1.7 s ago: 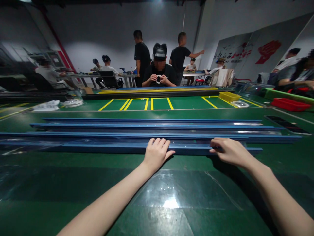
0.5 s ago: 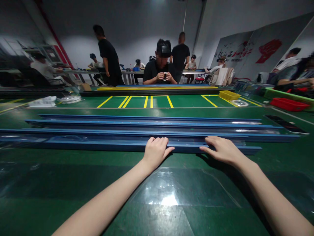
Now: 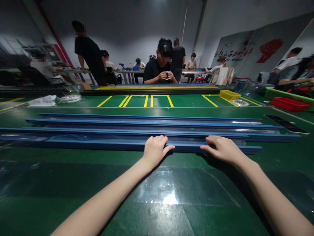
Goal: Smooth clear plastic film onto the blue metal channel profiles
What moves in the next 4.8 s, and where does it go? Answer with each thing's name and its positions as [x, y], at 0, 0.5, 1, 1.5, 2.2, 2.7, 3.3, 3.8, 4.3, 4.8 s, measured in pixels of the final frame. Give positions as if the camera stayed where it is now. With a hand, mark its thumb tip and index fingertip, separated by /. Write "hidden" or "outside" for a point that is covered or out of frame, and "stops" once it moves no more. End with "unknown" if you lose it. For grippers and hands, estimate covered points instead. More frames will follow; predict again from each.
blue metal channel lined with clear film: [105, 143] [105, 143] [105, 143] [105, 143] [105, 142] [105, 142] [112, 144] [133, 145] stops
right hand: [201, 146]/[210, 149] [201, 146]/[211, 149] [200, 147]/[202, 147] [188, 148]/[188, 148] [186, 147]/[190, 147] [186, 147]/[190, 146] [194, 149]/[197, 149] [212, 150]/[215, 149] stops

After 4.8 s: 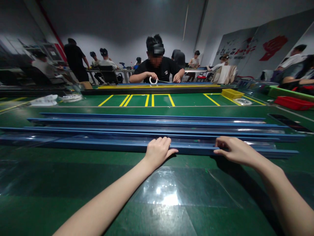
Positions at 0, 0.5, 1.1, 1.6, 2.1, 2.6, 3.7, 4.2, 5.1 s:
blue metal channel lined with clear film: [135, 144] [135, 144] [135, 144] [135, 144] [142, 144] [158, 144] [164, 145] stops
left hand: [178, 151]/[168, 146] [179, 150]/[168, 147] [178, 150]/[168, 148] [178, 150]/[169, 147] [175, 148]/[173, 146] [177, 149]/[172, 142] [178, 152]/[180, 148] [178, 151]/[170, 147] [179, 150]/[168, 148]
right hand: [214, 150]/[218, 149] [214, 150]/[218, 149] [204, 152]/[208, 147] [190, 150]/[188, 147] [197, 148]/[197, 147] [213, 148]/[213, 145] [206, 150]/[213, 151] [210, 149]/[216, 151] [210, 149]/[216, 151]

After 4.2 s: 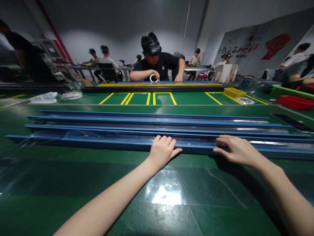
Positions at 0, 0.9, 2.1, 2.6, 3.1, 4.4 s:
blue metal channel lined with clear film: [168, 144] [169, 143] [169, 144] [175, 144] [190, 145] [189, 144]
left hand: [182, 150]/[173, 146] [182, 149]/[172, 147] [183, 149]/[173, 145] [182, 149]/[174, 142] [181, 148]/[176, 139] [182, 148]/[171, 143]
right hand: [214, 149]/[220, 150] [214, 148]/[220, 150] [197, 148]/[195, 148] [198, 147]/[195, 148] [216, 147]/[216, 148] [201, 148]/[198, 148]

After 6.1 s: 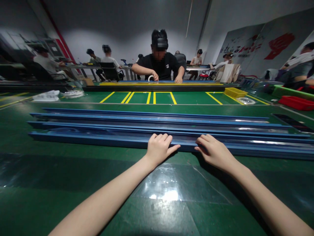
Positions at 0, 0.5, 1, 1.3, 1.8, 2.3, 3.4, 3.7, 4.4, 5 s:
blue metal channel lined with clear film: [188, 143] [189, 143] [202, 143] [203, 143] [203, 144] [216, 144] stops
left hand: [180, 146]/[170, 143] [179, 147]/[172, 141] [179, 146]/[174, 139] [179, 147]/[173, 141] [179, 147]/[174, 139] [179, 146]/[174, 139] [180, 147]/[170, 144] stops
right hand: [197, 147]/[198, 148] [200, 146]/[202, 149] [213, 146]/[216, 147] [206, 148]/[210, 147] [191, 146]/[192, 147] [206, 146]/[209, 147] [210, 146]/[213, 147] [210, 147]/[213, 147] [198, 147]/[201, 146] [197, 146]/[201, 149]

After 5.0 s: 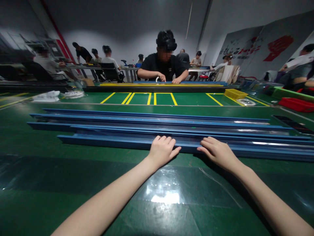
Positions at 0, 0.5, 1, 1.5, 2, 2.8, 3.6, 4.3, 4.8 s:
blue metal channel lined with clear film: [218, 146] [219, 146] [219, 146] [220, 146] [234, 146] [235, 146] [239, 147] [235, 147] [231, 147]
left hand: [180, 148]/[172, 146] [180, 148]/[172, 146] [180, 148]/[172, 146] [179, 148]/[176, 144] [180, 148]/[173, 143] [180, 148]/[169, 146] [179, 147]/[170, 144] [169, 147]/[167, 143] [142, 145]/[137, 139]
right hand: [199, 148]/[202, 150] [199, 148]/[202, 150] [197, 150]/[197, 148] [200, 147]/[203, 149] [216, 147]/[222, 149] [215, 147]/[220, 148] [197, 148]/[200, 149] [195, 148]/[200, 148] [185, 147]/[189, 145]

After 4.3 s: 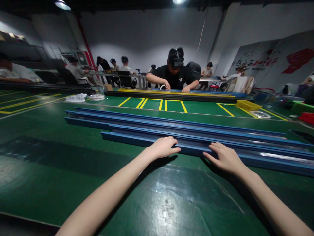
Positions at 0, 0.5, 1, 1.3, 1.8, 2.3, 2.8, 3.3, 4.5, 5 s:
blue metal channel lined with clear film: [245, 155] [241, 155] [231, 153] [229, 153] [230, 155] [228, 161] [224, 159] [206, 155] [209, 155] [210, 156]
left hand: [180, 150]/[177, 147] [154, 146]/[150, 141] [155, 146]/[150, 142] [154, 146]/[150, 142] [153, 148]/[150, 145] [155, 154]/[151, 150] [150, 154]/[147, 146] [137, 142]/[132, 147] [128, 136]/[126, 143] [128, 136]/[126, 143]
right hand: [205, 154]/[209, 155] [195, 152]/[198, 151] [161, 147]/[166, 146] [157, 146]/[159, 146] [158, 149]/[159, 149] [161, 154]/[162, 154] [160, 154]/[161, 153] [143, 152]/[145, 150] [142, 152]/[143, 146] [142, 152]/[143, 146]

